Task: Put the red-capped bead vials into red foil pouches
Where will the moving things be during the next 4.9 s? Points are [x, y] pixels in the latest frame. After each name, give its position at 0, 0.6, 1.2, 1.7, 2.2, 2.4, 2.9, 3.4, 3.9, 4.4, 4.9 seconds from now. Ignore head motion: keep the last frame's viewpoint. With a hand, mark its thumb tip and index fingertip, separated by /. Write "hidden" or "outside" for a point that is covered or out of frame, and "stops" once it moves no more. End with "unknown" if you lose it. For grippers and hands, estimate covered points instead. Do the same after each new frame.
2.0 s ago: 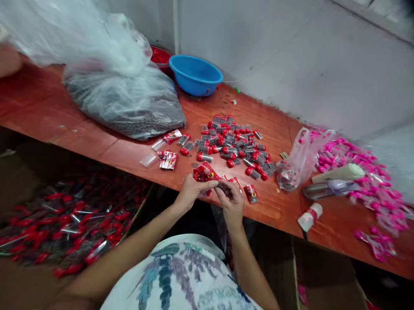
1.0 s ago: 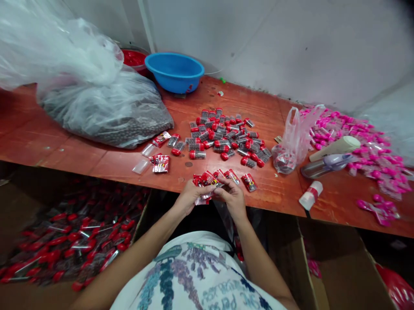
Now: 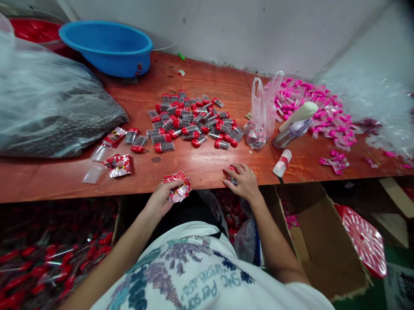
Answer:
stack of red foil pouches: [178, 186] [192, 183] [162, 177] [153, 174] [150, 178] [149, 177] [148, 176] [144, 176] [149, 175] [158, 176] [162, 178]
red-capped bead vial: [199, 140] [199, 140] [199, 140] [194, 156] [182, 176] [184, 175] [181, 176] [177, 179] [177, 181] [179, 179] [178, 178]
left hand: [185, 182]/[187, 177] [200, 180]/[196, 180] [171, 173]/[168, 170] [162, 170]/[160, 170] [158, 166]/[157, 168] [157, 167]/[157, 168] [157, 166]/[157, 166] [156, 168]/[156, 167] [165, 174]/[161, 171] [175, 178]/[172, 173] [179, 180]/[176, 174]
right hand: [227, 181]/[226, 170] [219, 187]/[217, 180] [186, 167]/[181, 160] [196, 159]/[192, 154] [181, 179]/[180, 177] [183, 176]/[181, 175] [182, 176]/[180, 176] [179, 179]/[176, 178] [180, 180]/[177, 176] [185, 179]/[181, 174] [182, 184]/[180, 173]

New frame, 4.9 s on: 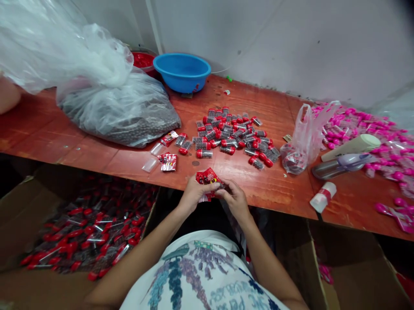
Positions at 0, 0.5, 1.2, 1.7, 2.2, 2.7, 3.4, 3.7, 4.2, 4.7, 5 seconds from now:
stack of red foil pouches: [205, 180] [212, 185] [216, 191] [214, 182] [207, 182] [208, 182] [207, 183] [208, 184] [209, 184] [205, 179] [204, 176]
red-capped bead vial: [217, 183] [221, 184] [249, 180] stops
red-capped bead vial: [256, 163] [256, 163] [256, 163] [256, 163] [254, 162] [224, 182] [225, 183] [226, 182] [227, 183] [221, 185] [220, 185]
left hand: [220, 185]/[216, 180] [226, 190]/[222, 187] [227, 189]/[224, 182] [223, 183]/[220, 180] [212, 175]/[211, 173] [214, 174]/[213, 173] [211, 172]/[212, 170] [212, 173]/[213, 173] [214, 172]/[211, 172] [216, 174]/[212, 173] [218, 177]/[213, 173]
right hand: [219, 190]/[219, 179] [224, 192]/[225, 186] [227, 182]/[226, 177] [249, 165]/[245, 158] [255, 166]/[253, 160] [229, 186]/[227, 178] [231, 188]/[229, 181] [231, 186]/[228, 180] [232, 186]/[230, 180] [227, 189]/[223, 183] [226, 191]/[223, 182]

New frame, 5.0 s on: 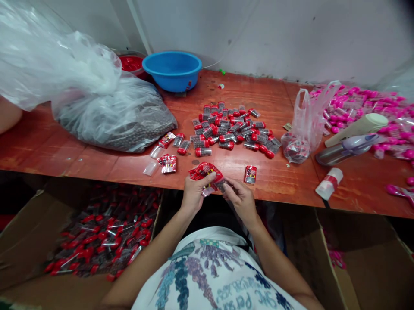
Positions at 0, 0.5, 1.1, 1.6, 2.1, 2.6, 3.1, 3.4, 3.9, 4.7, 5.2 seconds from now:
stack of red foil pouches: [202, 175] [203, 175] [209, 178] [211, 179] [214, 182] [211, 183] [200, 170] [190, 170] [186, 172] [209, 174] [214, 173]
red-capped bead vial: [220, 182] [220, 182] [221, 182] [224, 183] [225, 183] [262, 174] [265, 172] stops
red-capped bead vial: [226, 146] [226, 146] [226, 146] [226, 146] [226, 146] [226, 146] [226, 146] [221, 148] [211, 173] [231, 177] [235, 182]
left hand: [216, 174]/[212, 171] [217, 176]/[212, 172] [224, 182]/[221, 177] [226, 181]/[221, 176] [229, 188]/[225, 179] [219, 178]/[215, 170] [207, 166]/[202, 161] [196, 163]/[193, 162] [191, 162]/[189, 162] [221, 174]/[216, 169] [229, 178]/[221, 168]
right hand: [226, 187]/[223, 178] [227, 188]/[223, 179] [229, 183]/[229, 174] [226, 192]/[226, 174] [226, 194]/[225, 177] [256, 177]/[262, 168] [221, 158]/[217, 156] [216, 151]/[223, 146] [203, 178]/[213, 164] [225, 181]/[230, 170] [231, 185]/[233, 174]

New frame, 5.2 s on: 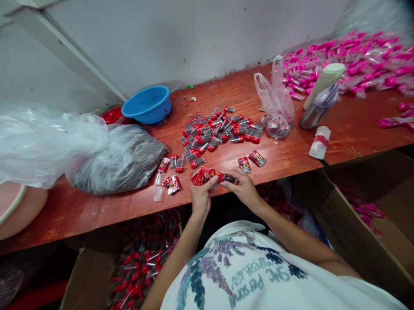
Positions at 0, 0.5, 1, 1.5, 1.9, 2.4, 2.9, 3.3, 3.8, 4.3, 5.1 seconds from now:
stack of red foil pouches: [203, 178] [202, 181] [204, 180] [202, 183] [206, 185] [209, 187] [210, 185] [211, 183] [201, 185] [195, 185] [191, 186]
red-capped bead vial: [225, 178] [225, 181] [223, 180] [224, 181] [225, 182] [220, 182] [234, 165] stops
red-capped bead vial: [237, 139] [237, 139] [237, 139] [237, 139] [237, 139] [237, 139] [237, 139] [237, 139] [232, 139] [218, 164] [219, 179]
left hand: [217, 177]/[209, 172] [215, 180]/[207, 175] [218, 182]/[213, 179] [214, 180]/[210, 179] [218, 183]/[210, 174] [220, 185]/[215, 178] [216, 183]/[210, 174] [217, 178]/[212, 173] [202, 174]/[200, 174] [195, 176]/[192, 175] [196, 176]/[192, 176]
right hand: [223, 183]/[221, 173] [220, 186]/[217, 175] [221, 187]/[218, 173] [223, 186]/[221, 175] [222, 187]/[221, 178] [221, 191]/[218, 175] [231, 176]/[231, 166] [222, 176]/[213, 169] [221, 145]/[227, 140] [212, 170]/[211, 158] [215, 186]/[209, 174]

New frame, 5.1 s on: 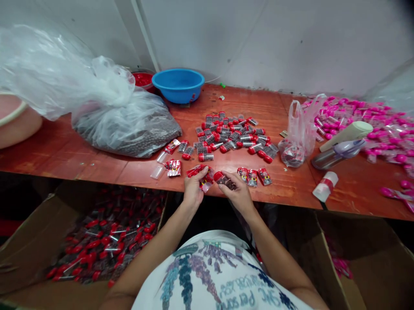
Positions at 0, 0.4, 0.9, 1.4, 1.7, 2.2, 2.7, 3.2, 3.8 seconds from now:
stack of red foil pouches: [200, 176] [204, 177] [206, 176] [208, 176] [209, 177] [210, 181] [212, 178] [214, 180] [220, 185]
left hand: [209, 168]/[204, 167] [212, 172]/[208, 169] [220, 177]/[213, 173] [222, 180]/[214, 169] [222, 181]/[214, 166] [214, 172]/[211, 172] [226, 182]/[221, 178] [226, 184]/[222, 180] [230, 182]/[227, 179]
right hand: [222, 185]/[221, 172] [224, 185]/[223, 171] [222, 188]/[225, 175] [225, 187]/[225, 178] [226, 189]/[224, 176] [228, 188]/[226, 176] [227, 189]/[229, 182] stops

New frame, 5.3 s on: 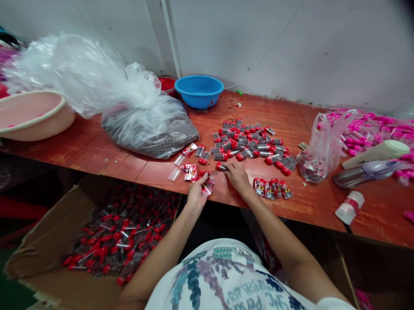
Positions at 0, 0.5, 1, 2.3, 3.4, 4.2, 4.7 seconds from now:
stack of red foil pouches: [205, 183] [213, 183] [218, 179] [227, 185] [245, 217] [228, 188] hidden
red-capped bead vial: [223, 167] [231, 181] [234, 185] [238, 192] [249, 209] [258, 184] [258, 184]
left hand: [208, 174]/[206, 173] [219, 174]/[217, 173] [230, 181]/[224, 177] [241, 191]/[234, 179] [261, 223]/[256, 214] [238, 187]/[233, 182] unknown
right hand: [226, 170]/[224, 166] [237, 187]/[232, 179] [241, 188]/[236, 183] [249, 201]/[244, 193] [259, 227]/[255, 210] [241, 188]/[237, 179] [214, 163]/[217, 160]

